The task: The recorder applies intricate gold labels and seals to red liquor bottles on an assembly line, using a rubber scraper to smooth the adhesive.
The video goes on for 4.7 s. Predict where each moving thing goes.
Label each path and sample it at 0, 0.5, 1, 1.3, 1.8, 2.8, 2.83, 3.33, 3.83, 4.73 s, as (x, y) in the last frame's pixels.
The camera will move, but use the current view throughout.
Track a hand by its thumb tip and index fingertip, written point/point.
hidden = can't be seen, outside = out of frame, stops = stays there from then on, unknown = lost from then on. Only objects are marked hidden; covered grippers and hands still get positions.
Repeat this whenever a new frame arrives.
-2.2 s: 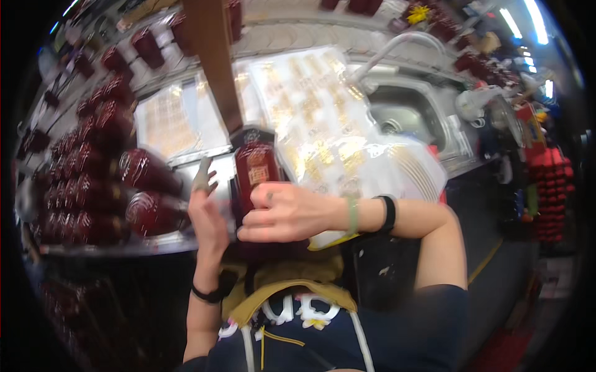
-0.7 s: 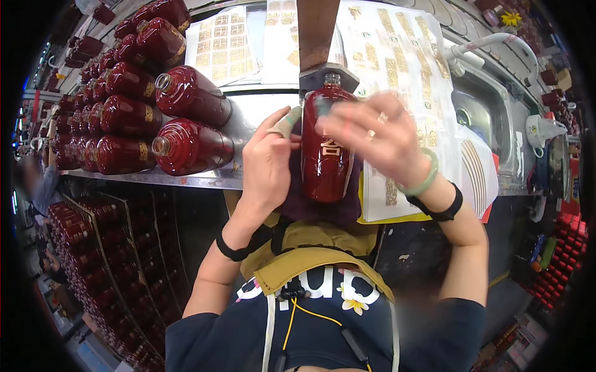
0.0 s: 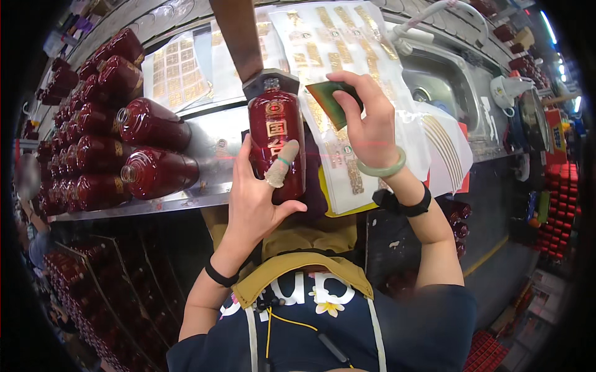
green rubber scraper: (333, 100) (400, 64) hidden hidden hidden (467, 106) (466, 105) (405, 129) (342, 155) (336, 155)
gold band label with green seal: hidden hidden (399, 108) (403, 97) (397, 101) (396, 101) (389, 107) (303, 208) (285, 163) (288, 161)
left hand: (309, 205)/(289, 144) (273, 172)/(239, 124) (231, 153)/(215, 111) (312, 149)/(299, 97) (378, 145)/(379, 118) (377, 110)/(380, 78) (370, 115)/(375, 82) (291, 213)/(287, 175) (261, 166)/(251, 149) (254, 158)/(254, 144)
right hand: (337, 99)/(334, 78) (376, 72)/(400, 69) (404, 82)/(408, 83) (416, 69)/(420, 66) (414, 72)/(415, 65) (441, 87)/(449, 73) (438, 87)/(448, 72) (317, 217)/(305, 202) (313, 160)/(322, 159) (309, 157)/(313, 158)

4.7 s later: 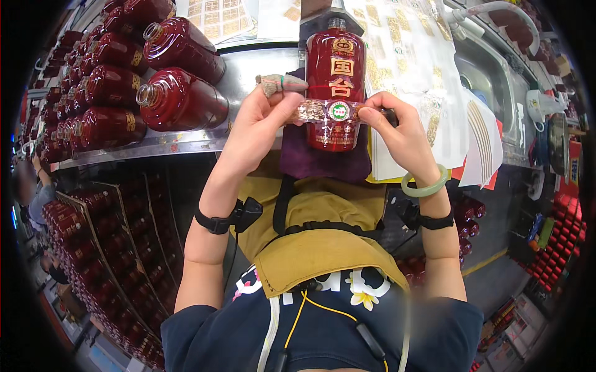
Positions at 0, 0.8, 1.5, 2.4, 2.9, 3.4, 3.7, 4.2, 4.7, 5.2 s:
green rubber scraper: (389, 116) (390, 116) (389, 116) (366, 86) (347, 82) (372, 141) (397, 122) (372, 131) (383, 126) (384, 121)
left hand: (303, 100)/(301, 87) (308, 109)/(302, 89) (310, 109)/(301, 90) (339, 117)/(297, 72) (325, 113)/(306, 74) (305, 107)/(298, 95) (304, 102)/(297, 92) (325, 145)/(307, 104) (303, 108)/(305, 79) (345, 157)/(313, 86)
right hand: (362, 111)/(364, 115) (361, 110)/(365, 116) (360, 110)/(365, 115) (392, 96)/(367, 72) (375, 93)/(353, 72) (379, 143)/(370, 128) (363, 118)/(379, 90) (334, 140)/(369, 81) (345, 141)/(370, 85) (350, 125)/(364, 85)

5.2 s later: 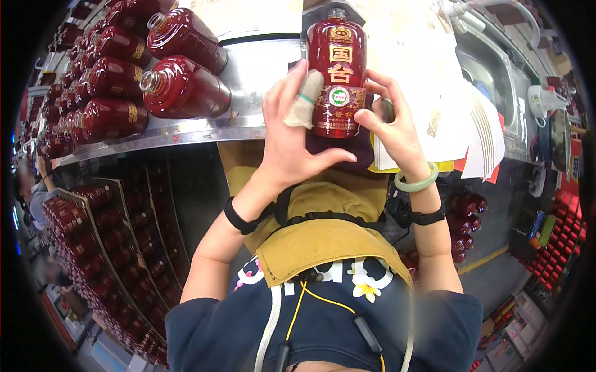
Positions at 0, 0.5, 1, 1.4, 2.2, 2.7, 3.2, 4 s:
green rubber scraper: (386, 110) (389, 104) (380, 104) (386, 102) (386, 99) (348, 127) (353, 127) (373, 96)
gold band label with green seal: (339, 97) (333, 99) (337, 100) (339, 99) (333, 98) (328, 101) (323, 99) (321, 99)
left hand: (347, 145)/(315, 73) (332, 110)/(306, 64) (329, 93)/(323, 75) (331, 87)/(322, 63) (359, 144)/(359, 96) (335, 130)/(307, 80) (327, 127)/(303, 71) (332, 123)/(303, 70)
right hand: (352, 113)/(365, 74) (357, 92)/(365, 70) (349, 95)/(361, 72) (388, 87)/(387, 70) (395, 92)/(396, 79) (369, 133)/(362, 127) (366, 146)/(354, 136) (381, 109)/(378, 102)

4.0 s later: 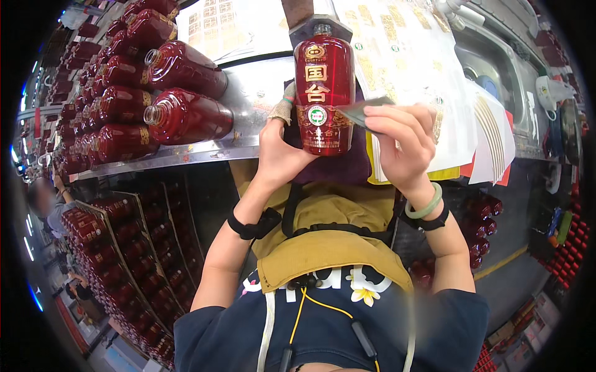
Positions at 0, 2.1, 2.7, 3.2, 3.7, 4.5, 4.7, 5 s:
red glass liquor bottle: (325, 93) (327, 93) (326, 93) (328, 92) (328, 94) (332, 93) (329, 88) (336, 87)
green rubber scraper: (363, 111) (369, 127) (357, 130) (397, 108) (369, 113) (390, 96) (349, 88) (338, 88)
gold band label with green seal: (318, 115) (338, 118) (331, 120) (326, 119) (335, 119) (339, 116) (342, 111) (344, 115)
left hand: (331, 139)/(299, 89) (333, 109)/(302, 74) (325, 110)/(304, 75) (344, 159)/(350, 114) (323, 147)/(316, 107) (329, 149)/(340, 120) (322, 143)/(322, 102) (336, 145)/(305, 99)
right hand: (374, 123)/(367, 117) (376, 116)/(381, 104) (362, 115)/(369, 106) (403, 100)/(409, 83) (383, 121)/(379, 112) (392, 102)/(393, 89) (375, 99)/(365, 84) (340, 145)/(321, 128)

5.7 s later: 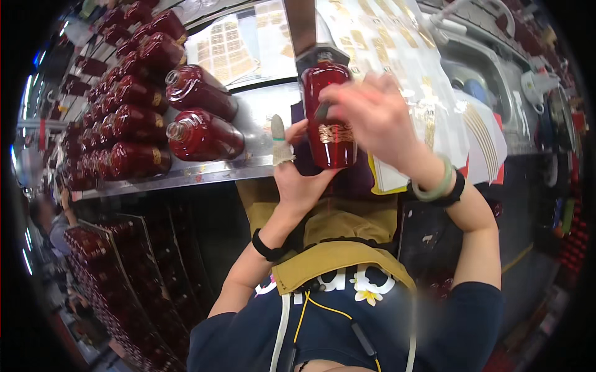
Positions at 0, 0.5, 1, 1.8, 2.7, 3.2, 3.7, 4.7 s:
green rubber scraper: (323, 110) (340, 115) (356, 120) (362, 136) (378, 135) (343, 113) (325, 170) (349, 124)
left hand: (339, 159)/(307, 122) (333, 165)/(302, 125) (323, 165)/(298, 118) (321, 166)/(324, 145) (325, 173)/(312, 143) (341, 159)/(303, 111) (338, 161)/(309, 108) (336, 161)/(312, 115)
right hand: (342, 119)/(333, 109) (346, 153)/(337, 151) (366, 129)/(359, 123) (366, 130)/(376, 115) (377, 130)/(386, 118) (354, 118)/(350, 107) (345, 165)/(340, 161) (357, 145)/(351, 137)

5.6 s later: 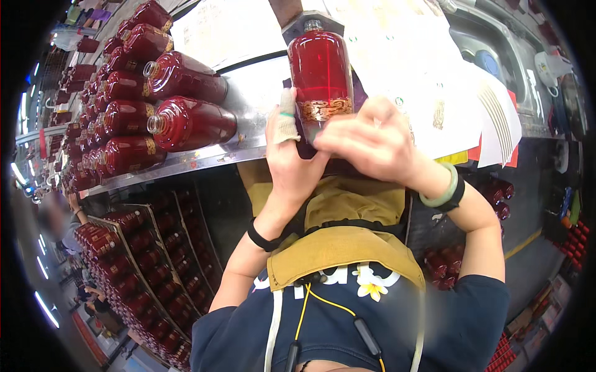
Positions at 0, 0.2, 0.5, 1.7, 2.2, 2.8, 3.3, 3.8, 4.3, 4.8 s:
green rubber scraper: (315, 133) (345, 75) (368, 76) (333, 123) (348, 100) (322, 152) (400, 59) (403, 86) (359, 162) (390, 83)
gold band label with green seal: (325, 109) (323, 112) (319, 111) (316, 109) (322, 111) (340, 108) (344, 109) (344, 109) hidden hidden
left hand: (331, 137)/(294, 94) (324, 140)/(292, 97) (331, 141)/(345, 103) (329, 139)/(298, 89) (326, 136)/(290, 93) (320, 141)/(298, 98) (267, 77)/(238, 60) (282, 52)/(283, 43) (268, 51)/(265, 33) (295, 79)/(270, 51)
right hand: (335, 146)/(330, 140) (346, 99)/(344, 92) (367, 85)/(370, 72) (349, 133)/(341, 130) (360, 119)/(348, 109) (338, 156)/(333, 146) (400, 50)/(404, 42) (417, 79)/(408, 67) (345, 145)/(328, 124) (357, 80)/(361, 54)

